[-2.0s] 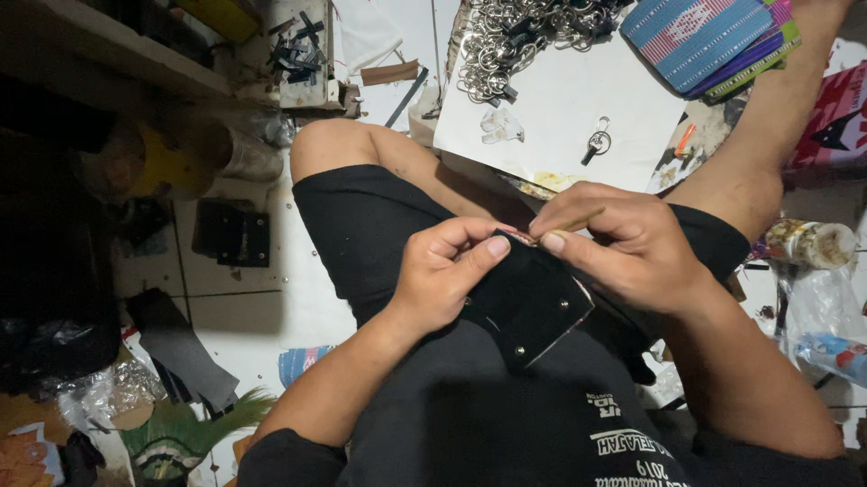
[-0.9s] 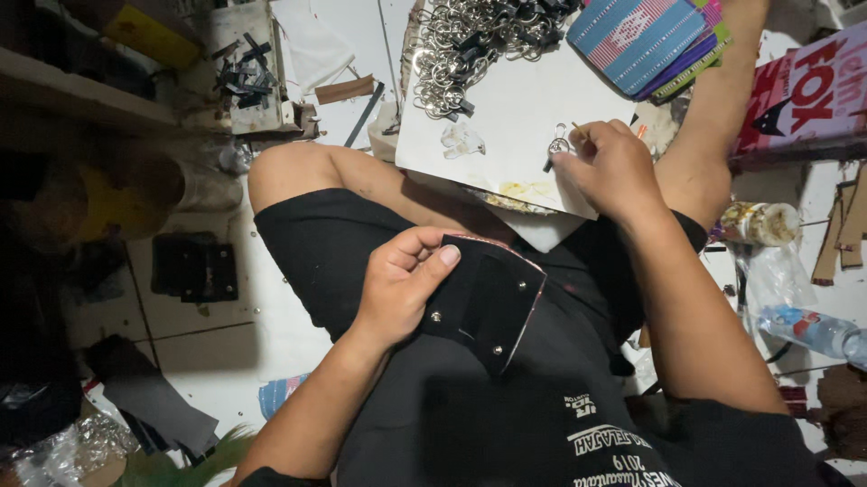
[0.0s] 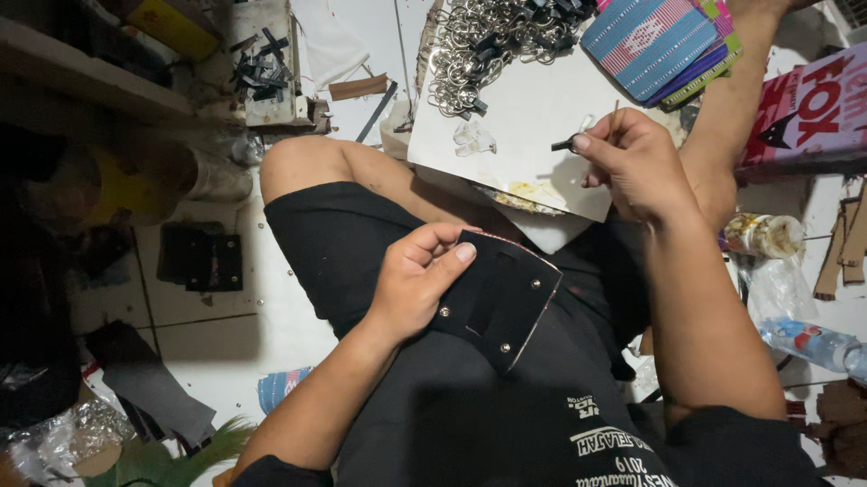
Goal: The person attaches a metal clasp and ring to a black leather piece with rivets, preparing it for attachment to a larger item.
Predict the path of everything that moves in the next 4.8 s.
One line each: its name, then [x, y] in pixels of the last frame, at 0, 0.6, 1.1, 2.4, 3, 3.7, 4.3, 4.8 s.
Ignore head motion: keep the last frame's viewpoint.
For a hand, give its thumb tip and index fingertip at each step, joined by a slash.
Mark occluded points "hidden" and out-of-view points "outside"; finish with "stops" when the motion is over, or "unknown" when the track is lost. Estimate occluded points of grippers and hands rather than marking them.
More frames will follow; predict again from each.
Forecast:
black leather piece with rivets and maroon woven back: [497, 298] [510, 302] [512, 305] [512, 307] stops
metal clasp with ring and black tab: [580, 137] [521, 206] [512, 216] [508, 215] [510, 218] [517, 235] [513, 240] [506, 227]
thin brown stick tool: [615, 118] [565, 180] [550, 186] hidden hidden hidden hidden hidden
left hand: [473, 256]/[477, 240] [476, 271]/[486, 253] [477, 275]/[483, 255] [478, 272]/[478, 264] [479, 267]/[485, 259] [481, 269]/[484, 263] [483, 272]/[486, 266] [487, 274]/[494, 256]
right hand: [577, 147]/[595, 146] [525, 231]/[545, 200] [515, 235]/[534, 206] [509, 241]/[518, 227] [512, 247]/[523, 231] [514, 260]/[523, 237] [512, 263]/[514, 246] [514, 250]/[507, 205]

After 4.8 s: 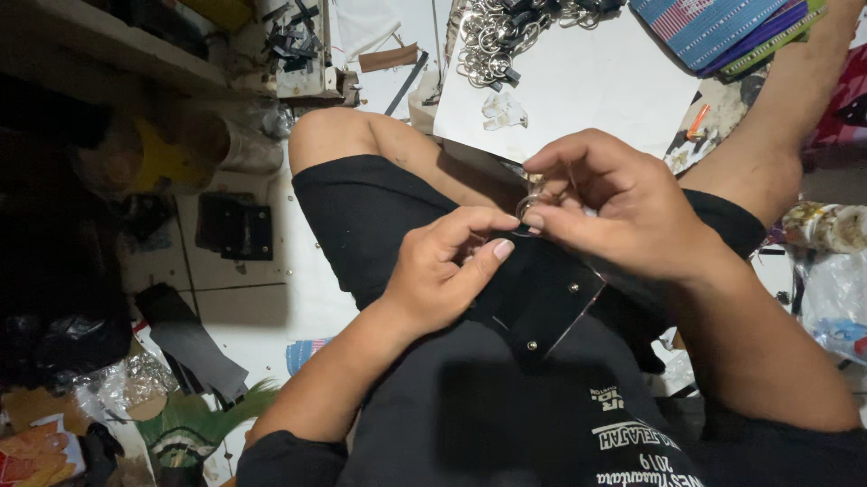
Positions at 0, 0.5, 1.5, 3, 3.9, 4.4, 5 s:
metal clasp with ring and black tab: [528, 203] [533, 203] [526, 212] [572, 133] [572, 133] [579, 131] [561, 148]
right hand: [535, 227]/[530, 179] [533, 223]/[536, 178] [525, 228]/[520, 192] [544, 204]/[533, 223] [612, 118]/[596, 100] [574, 154]/[588, 144] [569, 179]/[585, 145]

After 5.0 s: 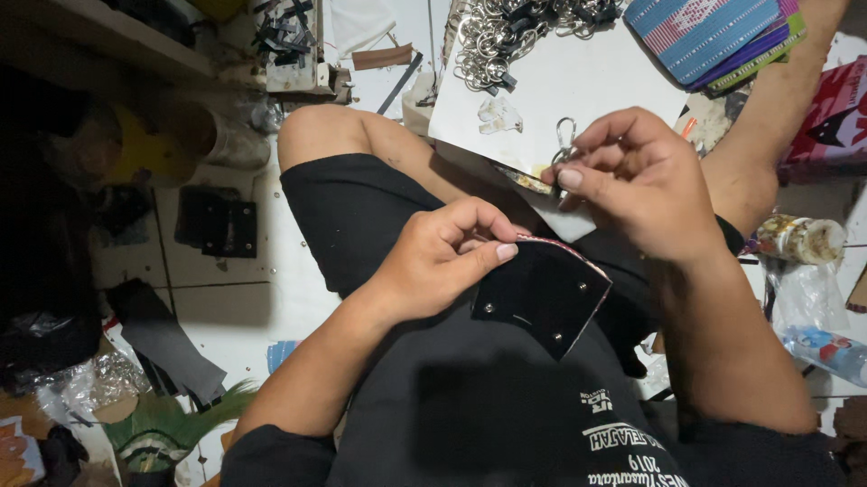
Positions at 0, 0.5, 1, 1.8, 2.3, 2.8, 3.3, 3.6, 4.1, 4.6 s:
metal clasp with ring and black tab: [564, 154] [548, 197] [540, 208] [546, 217] [545, 220] [540, 206] [534, 213] [535, 213] [539, 213] [540, 203]
thin brown stick tool: hidden [620, 179] [598, 186] [565, 198] hidden hidden hidden hidden hidden hidden
left hand: [511, 254]/[512, 250] [514, 257]/[514, 252] [518, 253]/[515, 248] [522, 252]/[522, 247] [523, 254]/[520, 241] [516, 244]/[528, 235] [513, 240]/[522, 254] [514, 237]/[529, 242] [516, 235]/[531, 234] [532, 249]/[536, 229]
right hand: [567, 186]/[584, 153] [549, 225]/[553, 205] [547, 236]/[552, 204] [546, 234]/[547, 213] [550, 243]/[528, 209] [547, 224]/[526, 189] [535, 226]/[520, 195] [538, 227]/[526, 199] [540, 225]/[530, 199] [557, 217]/[534, 178]

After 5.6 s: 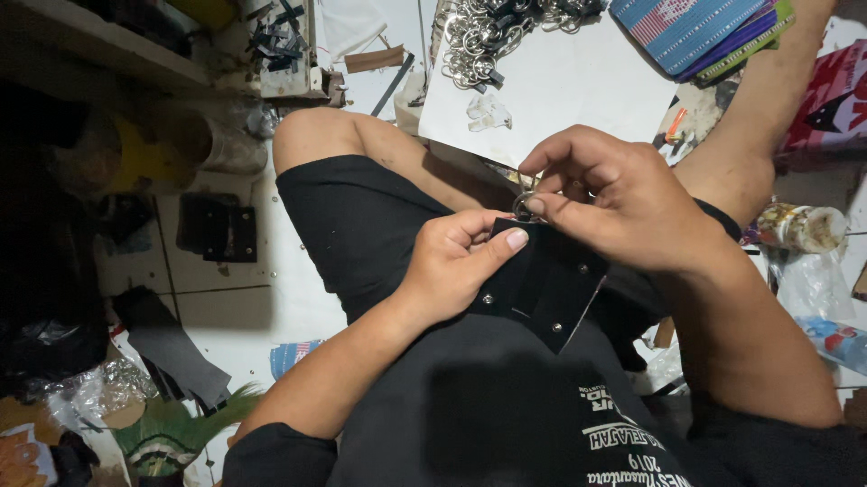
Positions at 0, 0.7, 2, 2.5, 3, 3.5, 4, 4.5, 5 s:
black leather piece with rivets and maroon woven back: [538, 280] [534, 256] [537, 270] [501, 202] [489, 207] [484, 214] [530, 264] [498, 268] [508, 272]
metal clasp with ring and black tab: [526, 202] [521, 172] [527, 192] [451, 117] [441, 133] [441, 133] [486, 189] [505, 204] [505, 201]
left hand: [520, 244]/[527, 230] [511, 223]/[512, 198] [509, 226]/[507, 220] [450, 163]/[449, 156] [454, 172]/[445, 160] [458, 177]/[454, 164] [491, 249]/[492, 237] [498, 254]/[488, 242] [491, 231]/[498, 228]
right hand: [537, 210]/[530, 182] [552, 221]/[545, 207] [534, 229]/[536, 229] [570, 182]/[547, 152] [545, 215]/[536, 203] [534, 225]/[532, 218] [518, 234]/[506, 223] [524, 248]/[523, 233] [517, 241]/[521, 233]

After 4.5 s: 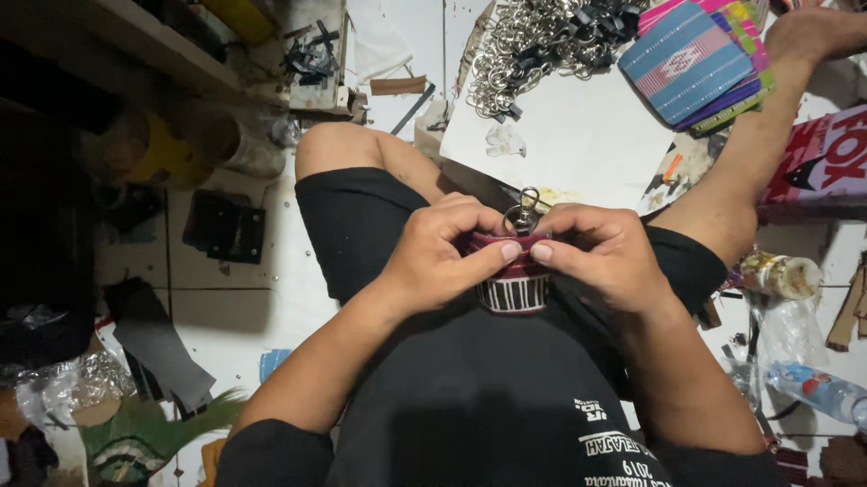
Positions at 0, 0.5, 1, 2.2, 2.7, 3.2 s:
black leather piece with rivets and maroon woven back: [512, 273] [520, 279] [520, 285] [510, 230] [482, 228] [282, 309]
metal clasp with ring and black tab: [523, 215] [522, 213] [518, 222] [546, 183] [474, 183] hidden
left hand: [516, 257]/[506, 247] [510, 236]/[515, 236] [503, 224]/[508, 238] [514, 225]/[488, 184] [499, 254]/[482, 198] [265, 311]/[262, 303]
right hand: [536, 258]/[535, 245] [529, 252]/[532, 246] [524, 262]/[531, 257] [543, 223]/[545, 216] [512, 236]/[508, 220] [571, 180]/[571, 179]

